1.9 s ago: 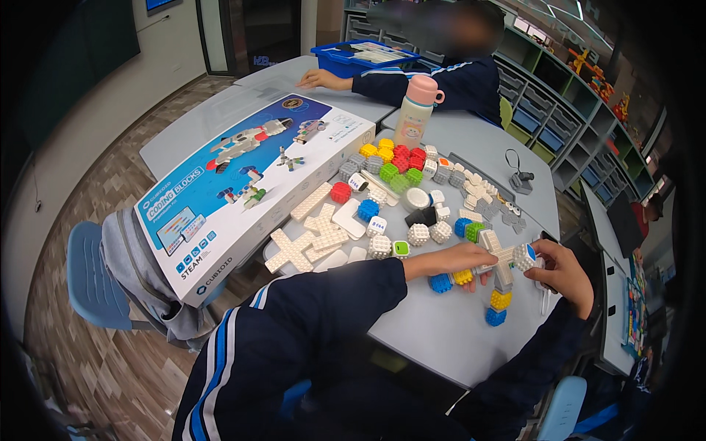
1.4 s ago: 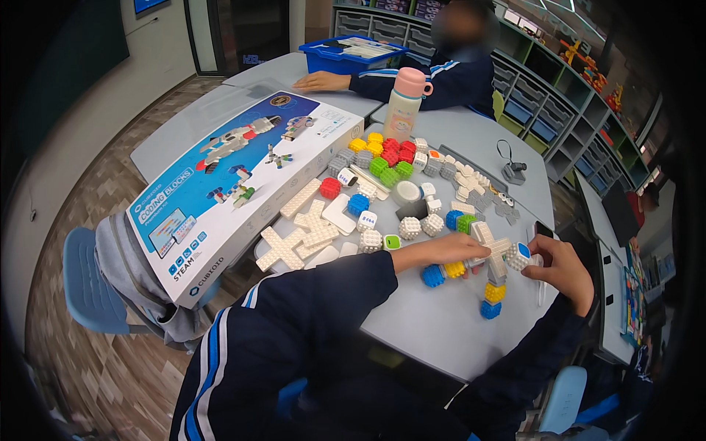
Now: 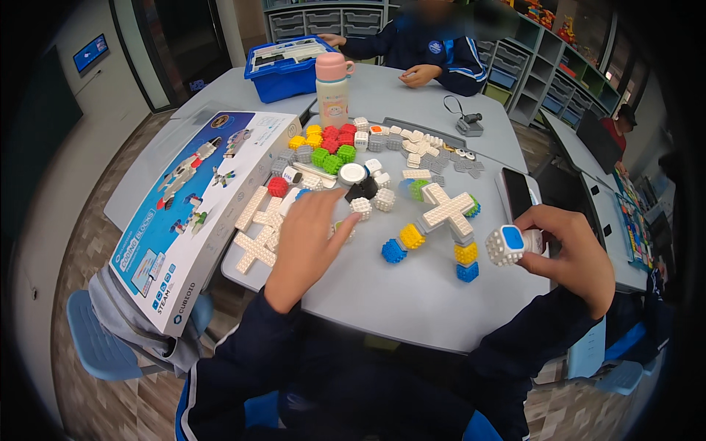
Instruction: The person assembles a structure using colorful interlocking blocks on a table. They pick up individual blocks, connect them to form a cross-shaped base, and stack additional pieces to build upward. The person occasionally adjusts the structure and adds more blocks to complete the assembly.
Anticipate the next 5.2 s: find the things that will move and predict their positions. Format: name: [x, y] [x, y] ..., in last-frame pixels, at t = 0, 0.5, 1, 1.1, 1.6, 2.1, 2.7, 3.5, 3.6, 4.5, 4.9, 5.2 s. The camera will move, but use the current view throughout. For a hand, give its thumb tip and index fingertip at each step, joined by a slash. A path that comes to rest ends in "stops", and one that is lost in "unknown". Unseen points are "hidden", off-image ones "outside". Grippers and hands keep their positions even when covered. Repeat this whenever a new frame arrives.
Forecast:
white block assembly with blue-faced cube: [511, 244] [514, 270] [499, 243] [496, 242] [491, 238] [535, 181] [548, 171] [557, 171] [560, 173] [565, 175] [558, 146] [554, 157]
small white square connector plate: hidden hidden hidden hidden hidden [523, 115] [492, 120] [521, 171] [526, 173] [538, 199] [540, 194] [541, 208]
left hand: [350, 220]/[341, 196] [410, 161]/[412, 158] [419, 166]/[418, 164] [420, 168]/[418, 162] [420, 166]/[424, 158] [531, 126]/[535, 107] [496, 145]/[496, 108] [522, 197]/[534, 157] [524, 200]/[535, 162] [539, 233]/[572, 164] [529, 219]/[552, 129] [509, 210]/[543, 146]
right hand: [521, 259]/[520, 237] [527, 285]/[524, 258] [508, 258]/[507, 234] [506, 258]/[504, 234] [501, 254]/[499, 230] [543, 210]/[540, 164] [552, 190]/[564, 141] [567, 187]/[572, 137] [572, 190]/[576, 137] [592, 172]/[596, 114] [539, 202]/[578, 134] [537, 210]/[572, 149]

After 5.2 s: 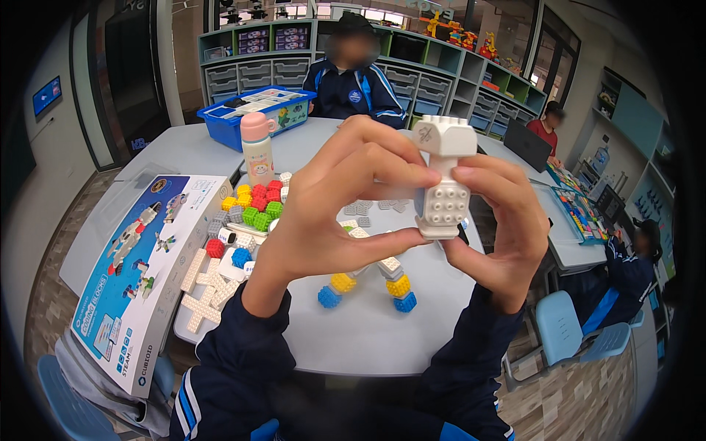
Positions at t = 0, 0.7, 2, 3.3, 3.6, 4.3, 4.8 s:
white block assembly with blue-faced cube: [445, 182] [405, 170] [388, 230] [418, 214] [416, 212] [415, 214] [406, 217]
small white square connector plate: [439, 230] [407, 201] hidden hidden hidden hidden hidden
cross-shaped block structure with colored legs: [384, 262] [384, 262] [371, 253] [377, 247] [378, 247] [378, 247] [372, 263]
left hand: [412, 239]/[427, 176] [392, 205]/[391, 168] [369, 238]/[379, 253] [372, 236]/[383, 250] [377, 235]/[388, 247] [378, 235]/[388, 248] [388, 225]/[379, 218]
right hand: [441, 233]/[458, 171] [409, 207]/[417, 162] [387, 249]/[391, 224] [431, 216]/[418, 211] [430, 214]/[418, 209] [427, 216]/[415, 209] [408, 229]/[410, 207]

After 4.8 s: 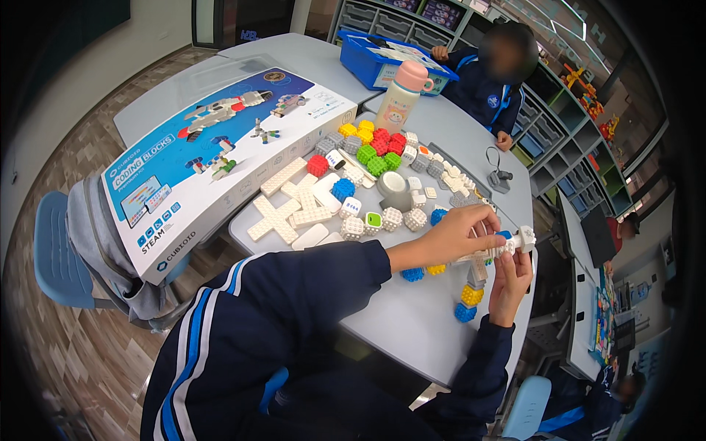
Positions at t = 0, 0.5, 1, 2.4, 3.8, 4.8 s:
white block assembly with blue-faced cube: [513, 241] [516, 247] [506, 250] stops
left hand: [503, 241]/[494, 230] [498, 256]/[496, 237] [486, 258]/[491, 241] [487, 260]/[484, 247] [488, 233]/[473, 233] [483, 241]/[469, 239]
right hand: [507, 252]/[513, 233] [518, 256]/[517, 237] [510, 252]/[507, 240] [512, 251]/[503, 241] stops

